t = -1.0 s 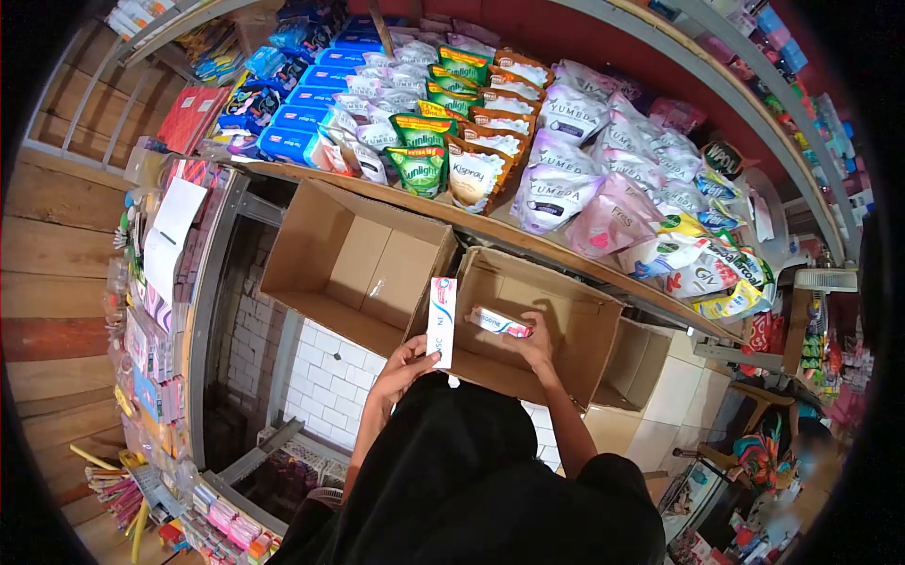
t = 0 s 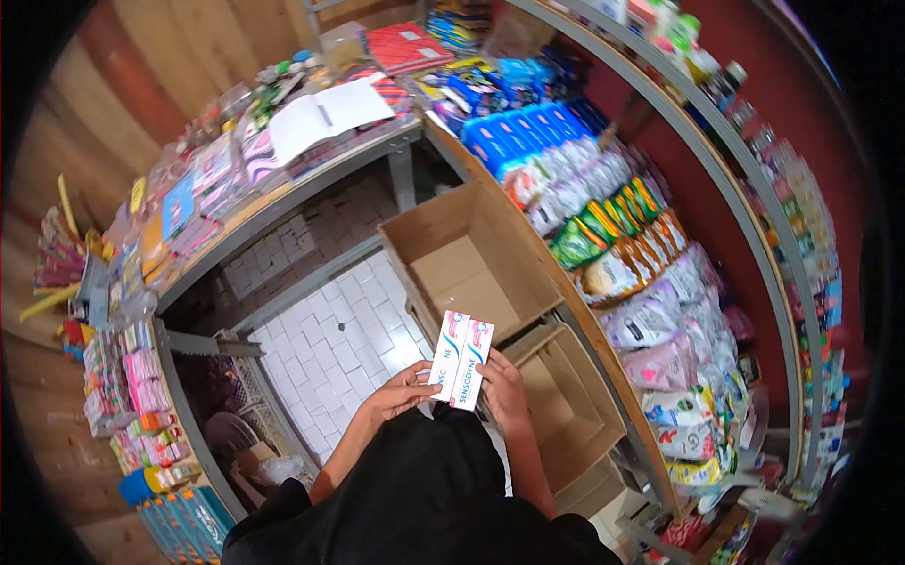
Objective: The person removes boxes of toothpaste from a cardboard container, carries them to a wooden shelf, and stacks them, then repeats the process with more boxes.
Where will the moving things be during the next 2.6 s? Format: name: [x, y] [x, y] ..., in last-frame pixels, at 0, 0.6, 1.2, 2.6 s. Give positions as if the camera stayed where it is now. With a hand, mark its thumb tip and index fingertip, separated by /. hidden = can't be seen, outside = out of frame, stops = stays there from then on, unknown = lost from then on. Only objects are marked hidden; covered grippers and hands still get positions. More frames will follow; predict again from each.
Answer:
white Sensodyne toothpaste box: [448, 356] [264, 375] [170, 377] [108, 414]
white Sensodyne toothpaste box: [472, 364] [289, 367] [174, 356] [83, 397]
left hand: [440, 388]/[443, 370] [273, 405]/[277, 386] [177, 385]/[182, 378] [111, 408]/[114, 412]
right hand: [480, 364]/[479, 346] [298, 402]/[297, 356] [188, 368]/[183, 350] [94, 389]/[86, 385]

